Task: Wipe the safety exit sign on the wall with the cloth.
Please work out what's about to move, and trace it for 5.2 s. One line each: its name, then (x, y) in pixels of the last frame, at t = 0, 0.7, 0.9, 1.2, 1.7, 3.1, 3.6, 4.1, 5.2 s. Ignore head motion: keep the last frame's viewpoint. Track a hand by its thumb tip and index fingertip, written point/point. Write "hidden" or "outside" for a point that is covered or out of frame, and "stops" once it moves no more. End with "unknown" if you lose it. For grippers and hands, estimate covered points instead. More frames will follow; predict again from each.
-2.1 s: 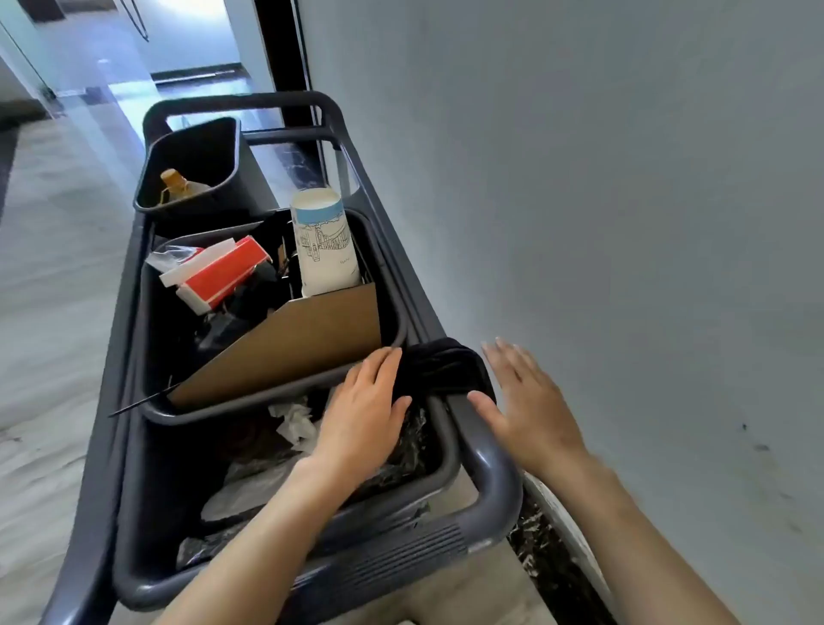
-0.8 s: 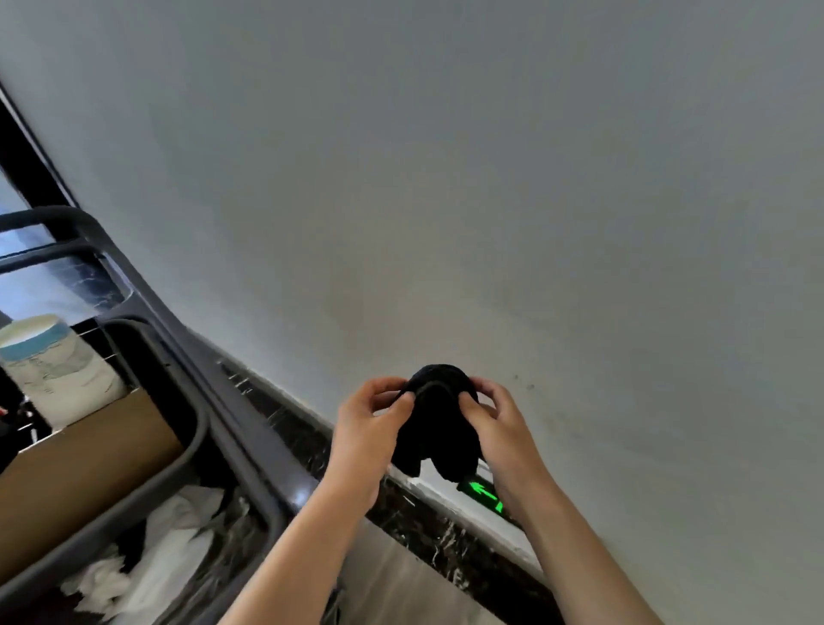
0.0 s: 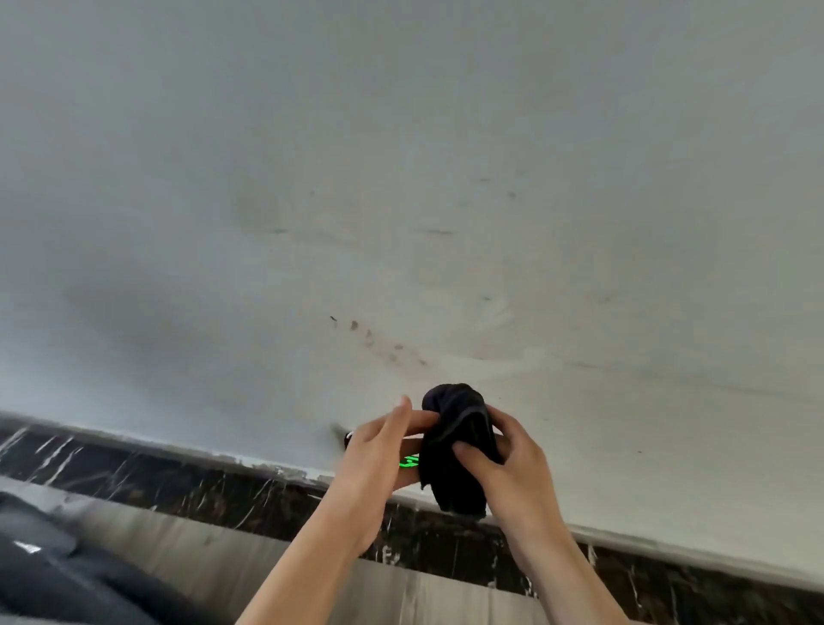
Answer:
black cleaning cloth: (457, 445) (456, 464) (452, 473) (423, 457) (361, 448) (437, 464) (450, 468) (496, 502) (490, 484)
left hand: (404, 401)/(440, 421) (417, 382)/(428, 356) (422, 367)/(436, 346) stops
right hand: (454, 446)/(466, 407) (455, 472)/(467, 447) (451, 479)/(467, 453) (418, 473)/(420, 442) (364, 469)/(356, 447) (443, 491)/(438, 459) (459, 496)/(455, 467) (484, 501)/(501, 488) (487, 489)/(493, 469)

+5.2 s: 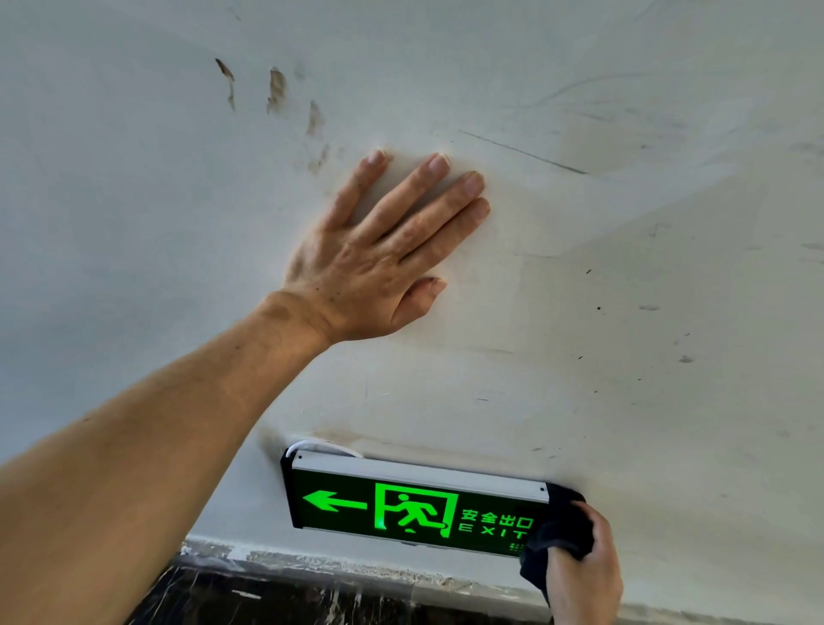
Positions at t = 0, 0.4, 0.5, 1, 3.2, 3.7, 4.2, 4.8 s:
black cleaning cloth: (556, 535) (535, 566) (534, 564) (487, 592) (513, 573) (522, 539) (447, 518) (319, 493)
right hand: (551, 546)/(559, 503) (525, 571)/(532, 538) (531, 582)/(536, 540) (494, 577)/(478, 559) (509, 540)/(538, 528) (523, 517)/(556, 510) (432, 508)/(456, 486) (310, 496)/(316, 468)

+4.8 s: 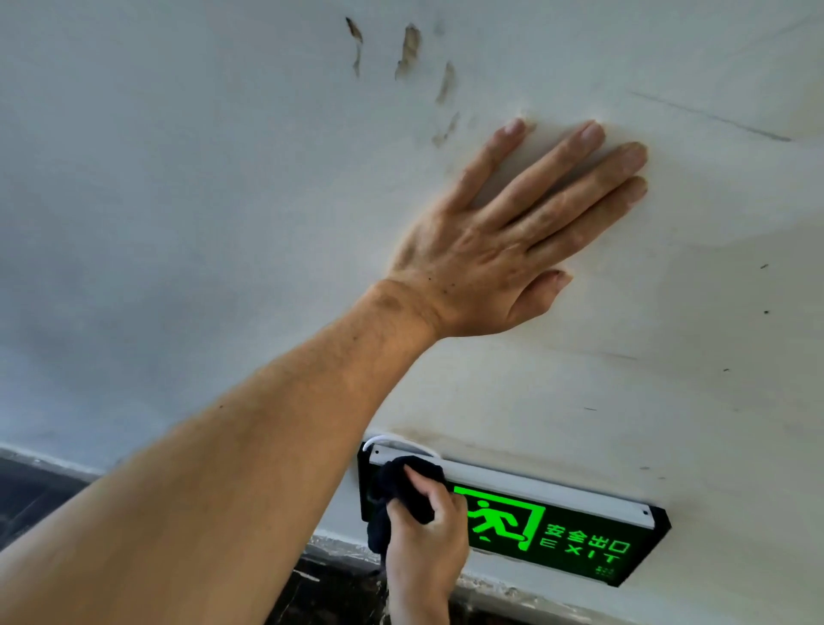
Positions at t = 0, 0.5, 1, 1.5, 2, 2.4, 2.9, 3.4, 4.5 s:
black cleaning cloth: (399, 492) (366, 513) (365, 521) (442, 550) (551, 582) (583, 589) (599, 571) (641, 615) (440, 540)
left hand: (555, 250)/(613, 163) (554, 252)/(608, 168) (557, 250)/(611, 167) (554, 250)/(612, 160) (555, 247)/(613, 158) (556, 244)/(613, 155) (558, 246)/(619, 157) (633, 347)/(667, 206) (431, 527)/(434, 485)
right hand: (388, 494)/(399, 467) (364, 514)/(366, 488) (363, 529)/(361, 504) (445, 555)/(444, 527) (557, 582)/(565, 557) (591, 583)/(599, 559) (610, 561)/(636, 535) (663, 596)/(683, 544) (528, 324)/(546, 231)

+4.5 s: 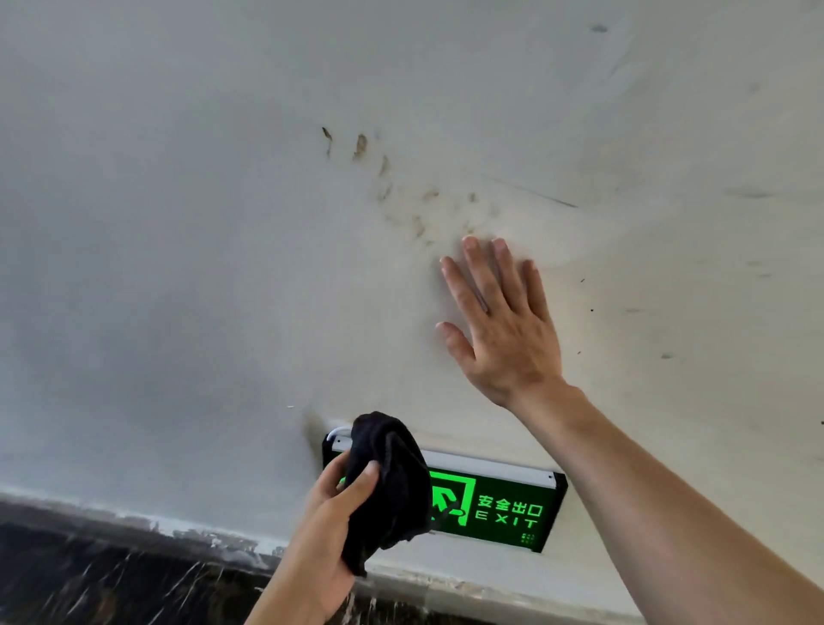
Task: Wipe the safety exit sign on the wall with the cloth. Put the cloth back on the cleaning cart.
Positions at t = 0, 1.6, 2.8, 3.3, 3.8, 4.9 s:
black cleaning cloth: (386, 487) (314, 512) hidden (454, 542) (702, 274) hidden
left hand: (379, 474)/(383, 449) (306, 516)/(318, 479) unknown
right hand: (447, 320)/(455, 256) (440, 311)/(454, 254) (445, 323)/(454, 264) (515, 477)/(503, 421) (793, 247)/(764, 175) unknown

